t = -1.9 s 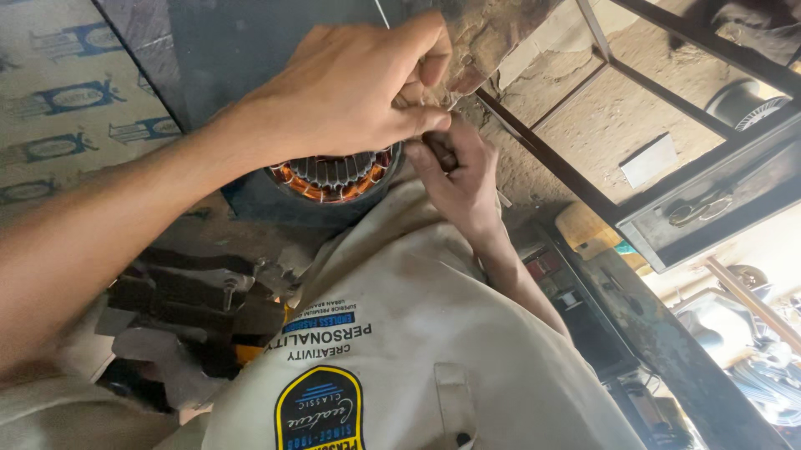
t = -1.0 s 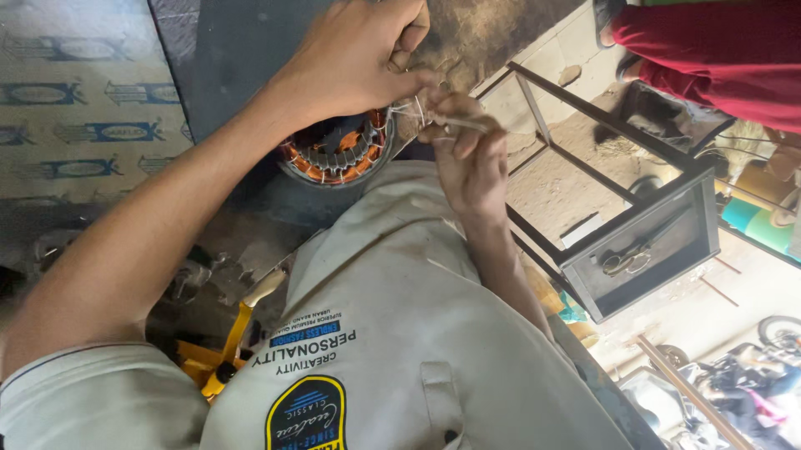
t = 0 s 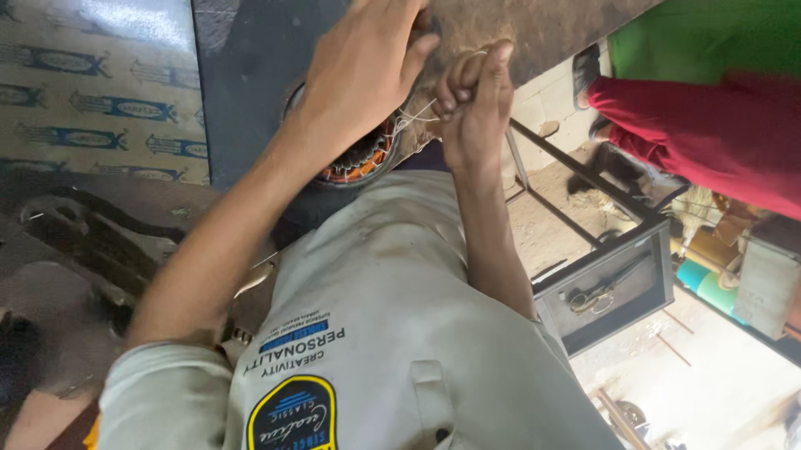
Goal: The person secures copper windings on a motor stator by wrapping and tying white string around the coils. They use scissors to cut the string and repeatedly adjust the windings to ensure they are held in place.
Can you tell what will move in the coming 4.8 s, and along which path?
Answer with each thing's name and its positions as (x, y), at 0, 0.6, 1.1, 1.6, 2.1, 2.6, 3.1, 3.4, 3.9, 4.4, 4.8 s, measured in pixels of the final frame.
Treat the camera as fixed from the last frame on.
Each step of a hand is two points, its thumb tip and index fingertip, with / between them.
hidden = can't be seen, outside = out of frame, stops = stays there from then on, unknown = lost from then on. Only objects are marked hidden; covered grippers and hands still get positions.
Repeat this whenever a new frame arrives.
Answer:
motor stator with copper windings: (340, 138) (343, 109) (301, 85) (301, 85) (301, 85) (301, 85) (301, 85) (301, 85) (301, 85) (287, 56) (288, 73)
black-handled scissors: hidden outside outside outside outside (378, 85) (437, 32) outside outside hidden hidden
white string: (418, 115) (433, 104) (425, 104) (392, 64) (380, 75) (382, 107) (413, 19) stops
left hand: (425, 52)/(413, 23) (411, 137)/(406, 97) (385, 157)/(379, 133) (390, 160)/(367, 156) (370, 126)/(365, 129) (384, 143)/(375, 139) (421, 182)/(410, 175) (401, 167)/(389, 167) (350, 145)/(334, 141) (314, 115)/(303, 103) (341, 133)/(315, 120)
right hand: (512, 58)/(476, 93) (490, 14)/(475, 65) (466, 30)/(455, 53) outside outside (489, 13)/(439, 45) outside outside outside outside (346, 114)/(332, 106)

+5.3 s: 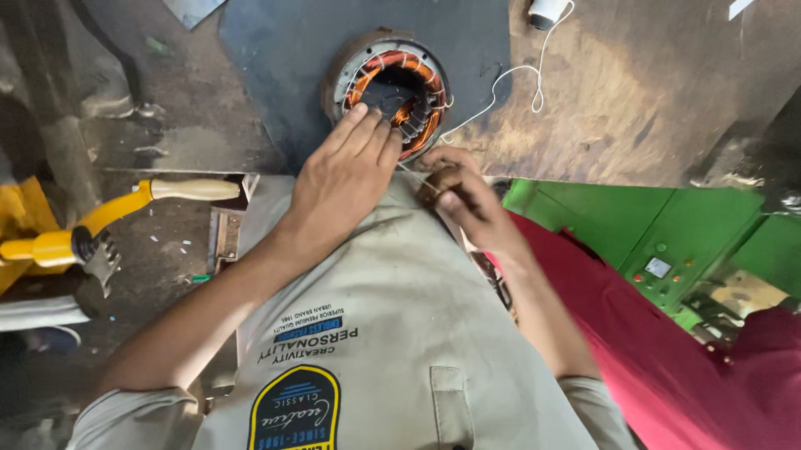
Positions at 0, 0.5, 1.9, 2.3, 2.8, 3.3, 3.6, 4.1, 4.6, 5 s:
motor stator with copper windings: (388, 95) (381, 91) (370, 111) stops
white string: (461, 125) (466, 121) (471, 116) (465, 157) (452, 113) (455, 106) (454, 105) (462, 116) (455, 126) (434, 124)
thin wire lacing needle: hidden hidden hidden hidden (451, 118) hidden hidden hidden (439, 118) (433, 110)
left hand: (384, 160)/(393, 127) (387, 164)/(393, 133) (459, 160)/(453, 154) (461, 153)/(466, 142) (460, 100)/(459, 91) (467, 100)/(467, 92) (485, 100)/(501, 95) (457, 89)/(474, 93) (464, 81)/(485, 88) (444, 73)/(467, 73)
right hand: (432, 193)/(431, 191) (405, 177)/(407, 169) (454, 149)/(464, 141) (499, 189)/(495, 192) (463, 137)/(474, 123) (452, 121)/(450, 113) (442, 114)/(441, 109) (431, 124)/(430, 116) (413, 128)/(422, 121) (412, 126)/(412, 123)

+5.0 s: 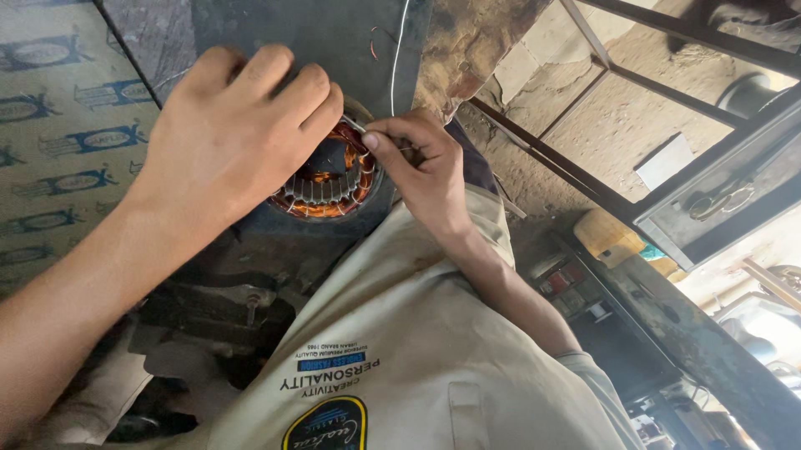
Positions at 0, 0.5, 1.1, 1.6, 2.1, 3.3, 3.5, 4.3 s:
white string: (392, 100) (383, 100) (385, 107) (399, 99) (402, 136) (394, 102) (394, 104) (421, 111)
thin wire lacing needle: (354, 125) hidden hidden hidden hidden hidden hidden (374, 140)
left hand: (302, 119)/(314, 91) (356, 139)/(367, 109) (352, 126)/(352, 113) (341, 125)/(348, 119) (341, 130)/(350, 123) (354, 136)/(345, 125) (361, 140)/(347, 129) (350, 115)/(342, 104)
right hand: (369, 139)/(370, 131) (375, 139)/(379, 129) (376, 134)/(382, 121) (373, 134)/(380, 122) (373, 139)/(385, 125) (381, 133)/(391, 123) (382, 134)/(394, 123) (385, 153)/(385, 141)

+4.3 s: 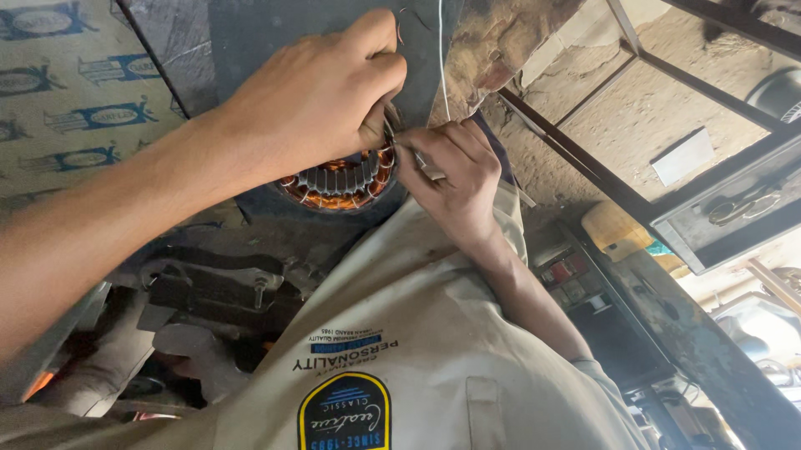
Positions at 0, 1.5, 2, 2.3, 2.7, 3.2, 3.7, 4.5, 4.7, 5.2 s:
motor stator with copper windings: (338, 165) (307, 166) (325, 129) (302, 174) (302, 120) (290, 99) stops
black-handled scissors: hidden hidden hidden hidden hidden hidden hidden (485, 140) (405, 184) (468, 121)
white string: (446, 108) (393, 100) (423, 65) (428, 70) (438, 80) (437, 97) (394, 83) (355, 99) (364, 102) (368, 81)
thin wire lacing needle: (389, 130) hidden hidden hidden outside stops
left hand: (371, 105)/(364, 93) (390, 159)/(342, 148) (409, 167)/(384, 134) (411, 193)/(365, 174) (400, 173)/(389, 136) (403, 167)/(390, 171) (390, 183)/(374, 183) (387, 189)/(375, 191) (389, 190)/(375, 192) (430, 187)/(412, 181)
right hand: (403, 147)/(406, 136) (362, 15)/(394, 62) (380, 14)/(413, 38) outside/(454, 18) outside/(501, 50) outside/(533, 16) unknown

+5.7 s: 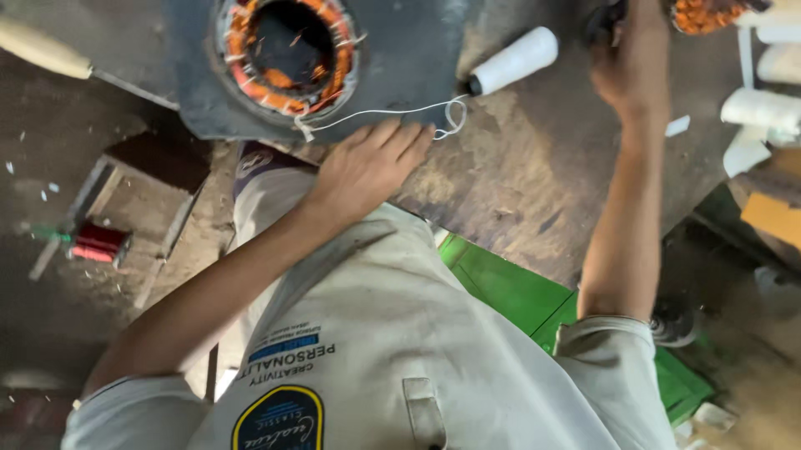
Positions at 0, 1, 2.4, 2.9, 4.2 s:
black-handled scissors: (608, 22) (459, 194) (608, 83) (587, 51) hidden
white string: (382, 112) (313, 149) (347, 131) (336, 156) (370, 202)
left hand: (405, 160)/(421, 124) (407, 169)/(404, 158) (453, 163)/(474, 150) (441, 197)/(448, 196) (400, 146)/(401, 140)
right hand: (613, 41)/outside (490, 255)/(421, 224) (532, 133)/(588, 81) (454, 214)/(456, 161) (435, 199)/(440, 186)

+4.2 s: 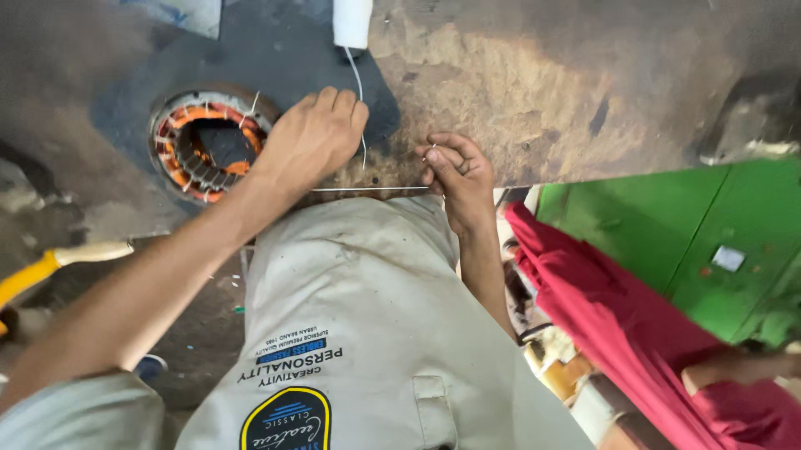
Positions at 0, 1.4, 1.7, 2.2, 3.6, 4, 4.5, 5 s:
white string: (373, 189) (436, 170) (435, 177) (431, 174) (386, 182) (398, 182) (397, 165) (386, 172)
thin wire lacing needle: hidden hidden (438, 142) hidden hidden (420, 141) (389, 156) (387, 169)
left hand: (352, 127)/(348, 122) (422, 150)/(418, 143) (427, 156)/(423, 146) (430, 140)/(422, 132) (414, 124)/(423, 126) (406, 146)/(421, 124) (392, 159)/(392, 147) (381, 169)/(389, 178)
right hand: (431, 154)/(433, 136) (451, 149)/(457, 128) (445, 155)/(444, 145) (447, 153)/(443, 150) (419, 153)/(420, 144) (418, 156)/(413, 154) (400, 161)/(401, 148) (392, 176)/(398, 158)

